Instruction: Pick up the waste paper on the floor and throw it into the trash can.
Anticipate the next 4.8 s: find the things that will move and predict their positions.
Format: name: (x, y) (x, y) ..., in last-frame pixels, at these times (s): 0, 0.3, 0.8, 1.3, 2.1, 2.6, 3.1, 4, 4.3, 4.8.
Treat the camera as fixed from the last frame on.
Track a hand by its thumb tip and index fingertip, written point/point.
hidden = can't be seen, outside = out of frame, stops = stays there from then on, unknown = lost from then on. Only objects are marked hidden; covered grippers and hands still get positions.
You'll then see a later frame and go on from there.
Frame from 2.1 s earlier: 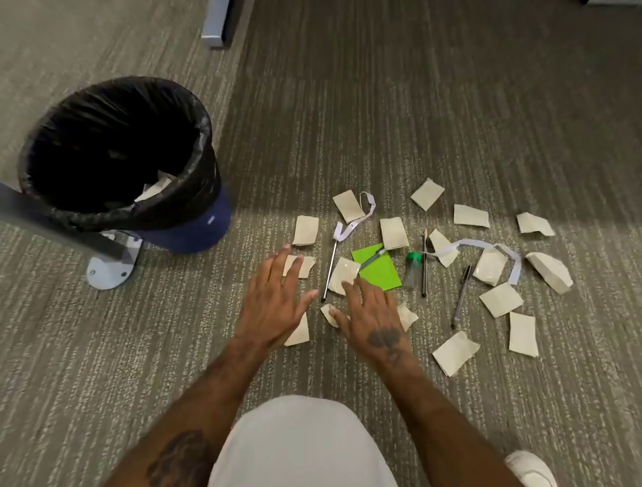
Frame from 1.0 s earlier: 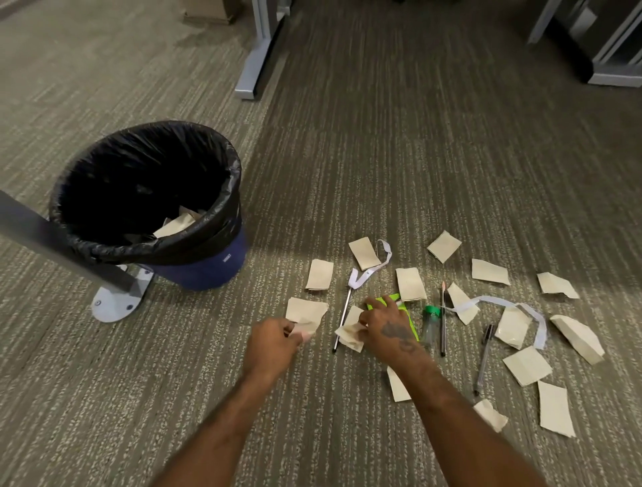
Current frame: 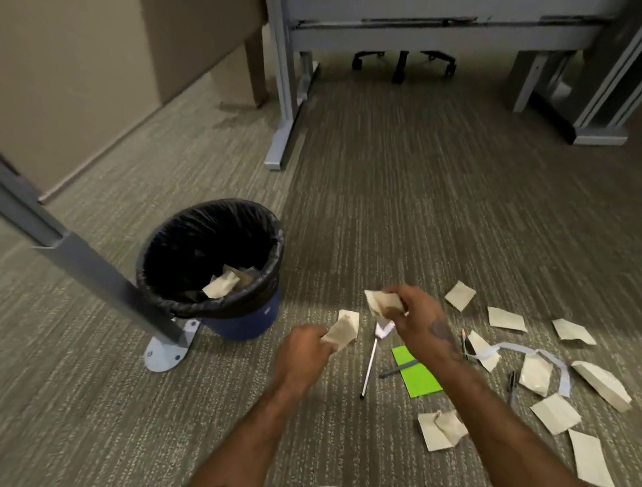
beige paper scrap: (339, 334) (242, 248) (175, 242) hidden hidden hidden hidden hidden hidden hidden
beige paper scrap: (342, 330) (267, 240) (203, 246) hidden hidden hidden hidden hidden hidden hidden
beige paper scrap: (382, 304) (321, 201) (242, 232) hidden hidden hidden hidden hidden hidden hidden
beige paper scrap: (349, 319) (349, 319) (349, 319) (349, 319) (352, 321) (354, 321) (392, 297) (385, 270) (366, 247) (251, 178)
beige paper scrap: (387, 303) (387, 303) (387, 303) (387, 303) (387, 303) (387, 303) (392, 310) (388, 283) (373, 265) (270, 205)
beige paper scrap: (433, 333) (433, 333) (433, 333) (432, 330) (430, 325) (406, 308) (435, 289) (458, 298) (450, 273) (351, 172)
beige paper scrap: (459, 295) (459, 295) (459, 295) (459, 295) (459, 295) (459, 295) (435, 291) (455, 302) (445, 280) (342, 182)
twisted white paper strip: (384, 329) (384, 329) (384, 329) (384, 329) (384, 329) (384, 329) (418, 308) (432, 311) (424, 299) (301, 207)
left hand: (337, 342)/(328, 347) (255, 255)/(240, 237) (186, 244)/(171, 232) (307, 239)/(299, 227) (358, 321)/(339, 304) (350, 323)/(342, 318) (388, 303)/(382, 299) (384, 280)/(382, 271) (367, 259)/(363, 244) (249, 190)/(247, 177)
right hand: (387, 314)/(382, 295) (323, 207)/(326, 174) (246, 228)/(246, 208) (387, 266)/(386, 258) (427, 333)/(443, 320) (402, 308)/(406, 303) (433, 292)/(436, 281) (456, 299)/(462, 287) (449, 274)/(462, 259) (348, 176)/(357, 156)

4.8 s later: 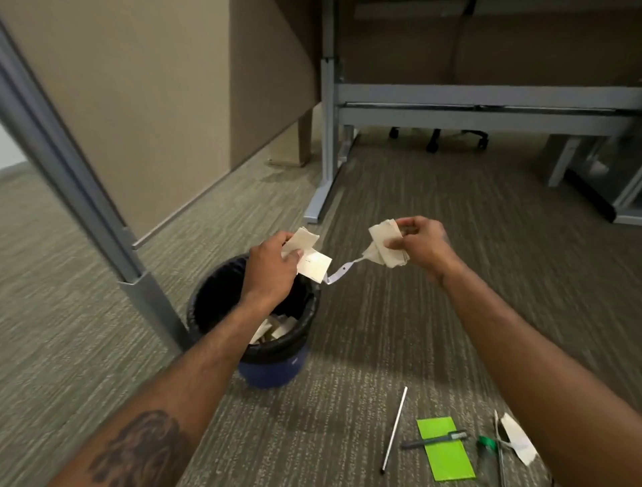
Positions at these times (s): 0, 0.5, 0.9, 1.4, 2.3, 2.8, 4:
beige paper scrap: (301, 241) (224, 264) hidden hidden hidden hidden hidden
beige paper scrap: (314, 265) (237, 288) hidden hidden hidden hidden hidden
beige paper scrap: (388, 242) (275, 256) hidden hidden hidden hidden hidden
beige paper scrap: (380, 251) (274, 266) hidden hidden hidden hidden hidden
twisted white paper strip: (342, 270) (254, 299) (266, 318) stops
beige paper scrap: (519, 439) (519, 439) (519, 439) (519, 439) (519, 439) (530, 451) (531, 443)
long white paper strip: (561, 421) (561, 421) (561, 421) (561, 421) (561, 421) outside outside
left hand: (298, 251)/(297, 239) (217, 271)/(220, 265) (240, 295)/(236, 278) (426, 312)/(421, 299) (514, 397)/(508, 382) (537, 453)/(519, 411) (536, 442)/(534, 425)
right hand: (386, 245)/(394, 227) (273, 257)/(281, 234) (288, 296)/(290, 277) (478, 344)/(481, 332) (599, 461)/(587, 451) (598, 464)/(600, 449) (591, 481)/(601, 466)

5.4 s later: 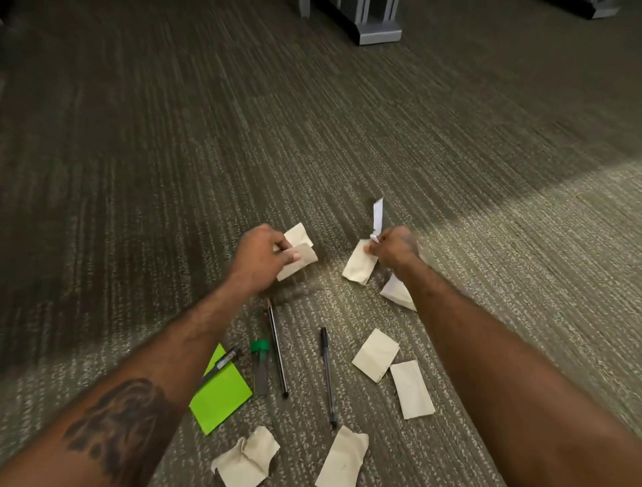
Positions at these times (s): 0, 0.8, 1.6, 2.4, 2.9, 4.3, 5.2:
beige paper scrap: (297, 261) (233, 276) (18, 219) hidden hidden hidden hidden
beige paper scrap: (298, 237) (224, 251) outside hidden hidden hidden hidden
beige paper scrap: hidden (351, 246) (222, 188) hidden hidden hidden hidden
beige paper scrap: (360, 261) (343, 273) (221, 203) hidden hidden hidden hidden
long white paper strip: (377, 223) (358, 239) (225, 146) hidden outside hidden hidden
beige paper scrap: (412, 389) (412, 389) (412, 389) (412, 389) (412, 389) (412, 389) (401, 394)
beige paper scrap: (343, 458) (343, 458) (343, 458) hidden hidden (339, 467) (400, 379)
crumpled beige paper scrap: (246, 459) (246, 459) (246, 459) hidden hidden (252, 464) (343, 368)
left hand: (298, 254)/(290, 250) (229, 272)/(219, 270) outside unknown
right hand: (366, 248)/(375, 247) (344, 258)/(360, 257) (223, 170)/(240, 174) unknown

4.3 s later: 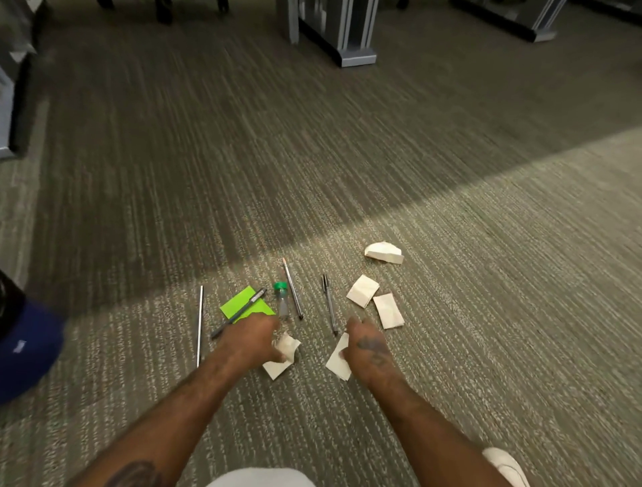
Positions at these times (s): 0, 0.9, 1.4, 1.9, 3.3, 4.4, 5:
folded beige paper scrap: (384, 252) (384, 252) (384, 252) (372, 254) (285, 183) outside hidden
beige paper scrap: (363, 290) (363, 290) (369, 285) (366, 276) (92, 223) outside hidden
beige paper scrap: (388, 310) (380, 314) (415, 270) (387, 269) (298, 199) outside hidden
beige paper scrap: (340, 358) (381, 306) (413, 260) (384, 265) (284, 187) outside hidden
crumpled beige paper scrap: (282, 354) (342, 286) (381, 308) (366, 285) (75, 201) outside hidden
left hand: (286, 357)/(276, 325) (335, 287)/(333, 282) (375, 304)/(370, 292) (360, 284)/(360, 275) (80, 209)/(66, 201) outside outside
right hand: (346, 350)/(350, 316) (381, 313)/(390, 303) (417, 261)/(417, 256) (388, 264)/(389, 255) (279, 182)/(278, 175) outside (183, 190)/(188, 187)

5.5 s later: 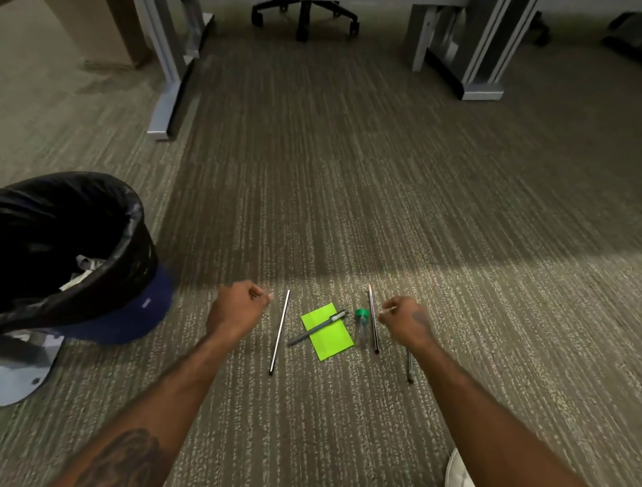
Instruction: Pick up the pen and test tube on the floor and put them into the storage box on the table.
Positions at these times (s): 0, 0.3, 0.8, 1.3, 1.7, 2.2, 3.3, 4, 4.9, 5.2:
silver striped pencil: (280, 331) (279, 331) (272, 315) (288, 311) (282, 304) (292, 235) hidden hidden hidden outside
dark striped pencil: (373, 318) (372, 314) (361, 295) (293, 305) (286, 302) (298, 231) hidden hidden hidden outside
test tube with green cap: (362, 327) (362, 327) (362, 327) (362, 327) (361, 320) (372, 249) hidden hidden hidden outside
left hand: (271, 294)/(265, 300) (288, 316)/(276, 327) (273, 309)/(275, 314) (295, 301)/(301, 301) (290, 301)/(297, 291) (301, 215)/(314, 214) unknown
right hand: (380, 316)/(384, 308) (379, 338)/(379, 334) (365, 316)/(363, 312) (297, 331)/(295, 323) (355, 326)/(366, 307) (374, 249)/(373, 234) unknown

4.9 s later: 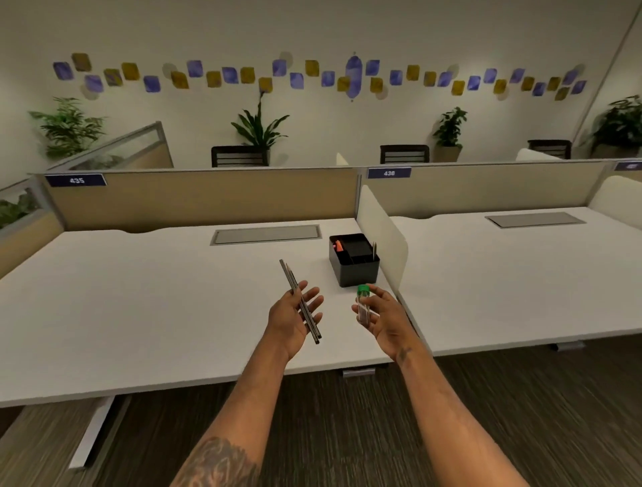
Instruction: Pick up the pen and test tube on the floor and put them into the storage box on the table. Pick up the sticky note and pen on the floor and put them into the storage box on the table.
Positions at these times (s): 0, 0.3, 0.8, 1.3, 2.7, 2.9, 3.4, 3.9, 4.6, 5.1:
silver striped pencil: (299, 301) (303, 272) (314, 238) (317, 238) (365, 230) (365, 243) (368, 257) stops
dark striped pencil: (303, 300) (307, 272) (317, 240) (320, 240) (381, 242) (380, 250) (382, 256) stops
test tube with green cap: (363, 304) (364, 269) (367, 245) (363, 247) (357, 264) (357, 264) (357, 264) (357, 264) (357, 264) hidden
left hand: (297, 290)/(310, 285) (302, 263)/(312, 258) (313, 230)/(321, 228) (318, 231)/(324, 228) (369, 230)/(371, 228) (370, 244)/(371, 242) (367, 262)/(364, 250) (335, 258)/(329, 244) (312, 313)/(295, 284) (250, 431)/(231, 383)
right hand: (362, 299)/(363, 289) (362, 265)/(365, 258) (367, 240)/(373, 238) (359, 251)/(362, 242) (387, 231)/(389, 231) (385, 239)/(384, 243) (390, 248)/(391, 249) (348, 258)/(361, 247) (332, 311)/(343, 289) (275, 418)/(295, 378)

